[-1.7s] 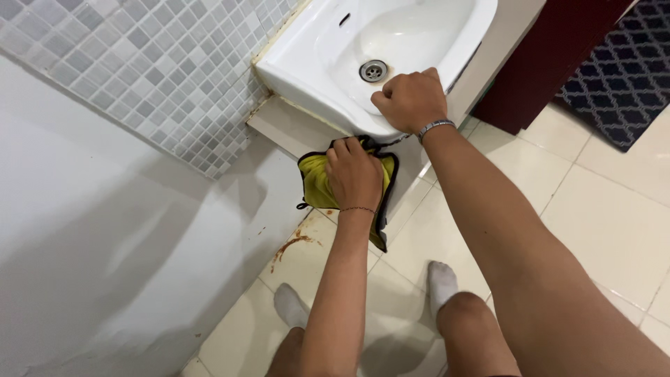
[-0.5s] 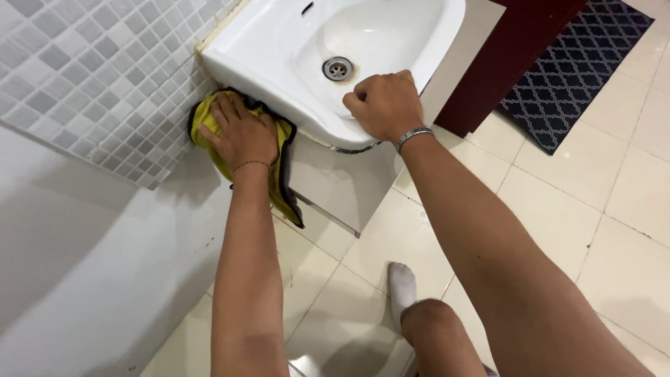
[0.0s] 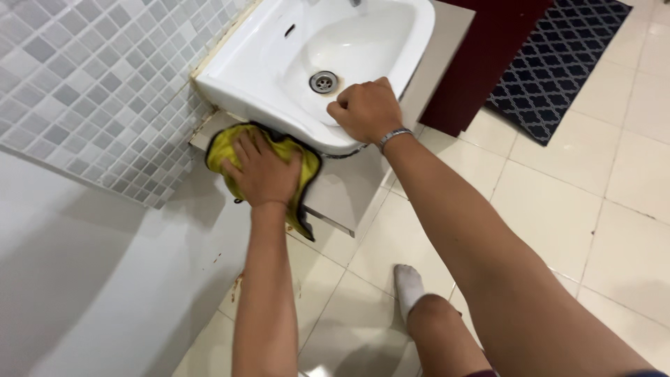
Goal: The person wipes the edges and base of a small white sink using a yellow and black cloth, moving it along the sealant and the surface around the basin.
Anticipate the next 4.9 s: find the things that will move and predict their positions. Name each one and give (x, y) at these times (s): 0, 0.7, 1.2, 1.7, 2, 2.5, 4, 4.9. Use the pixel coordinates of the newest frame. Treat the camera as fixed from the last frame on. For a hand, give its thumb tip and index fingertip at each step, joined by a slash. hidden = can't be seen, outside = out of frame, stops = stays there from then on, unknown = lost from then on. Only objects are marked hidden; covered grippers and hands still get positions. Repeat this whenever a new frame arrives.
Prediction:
yellow cloth with black trim: (267, 170) (325, 205) (329, 205) (324, 209) (293, 182) (250, 156) (271, 171) (279, 177)
left hand: (298, 151)/(253, 128) (370, 211)/(363, 193) (377, 215)/(357, 208) (345, 191)/(328, 166) (293, 156)/(279, 134) (277, 131)/(226, 103) (270, 132)/(232, 117) (276, 136)/(244, 118)

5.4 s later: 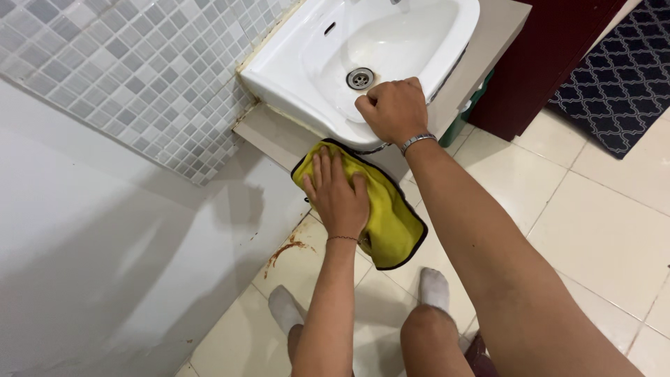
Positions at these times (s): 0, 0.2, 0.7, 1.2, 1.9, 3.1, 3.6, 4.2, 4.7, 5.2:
yellow cloth with black trim: (364, 204) (359, 201) (325, 181) (297, 161) (342, 192) (324, 185) (351, 208) (287, 163) (330, 202) (348, 204)
left hand: (358, 173)/(335, 150) (355, 169)/(328, 144) (316, 138)/(290, 120) (286, 122)/(261, 107) (347, 164)/(318, 141) (321, 161)/(295, 141) (342, 178)/(307, 163) (277, 133)/(248, 125) (305, 176)/(271, 171) (324, 185)/(297, 171)
right hand: (364, 100)/(376, 117) (363, 102)/(371, 115) (363, 103)/(371, 118) (362, 105)/(369, 121) (360, 104)/(369, 114) (362, 105)/(372, 122) (360, 105)/(370, 121) (363, 106)/(372, 125) (358, 106)/(366, 121) (371, 237)/(374, 220)

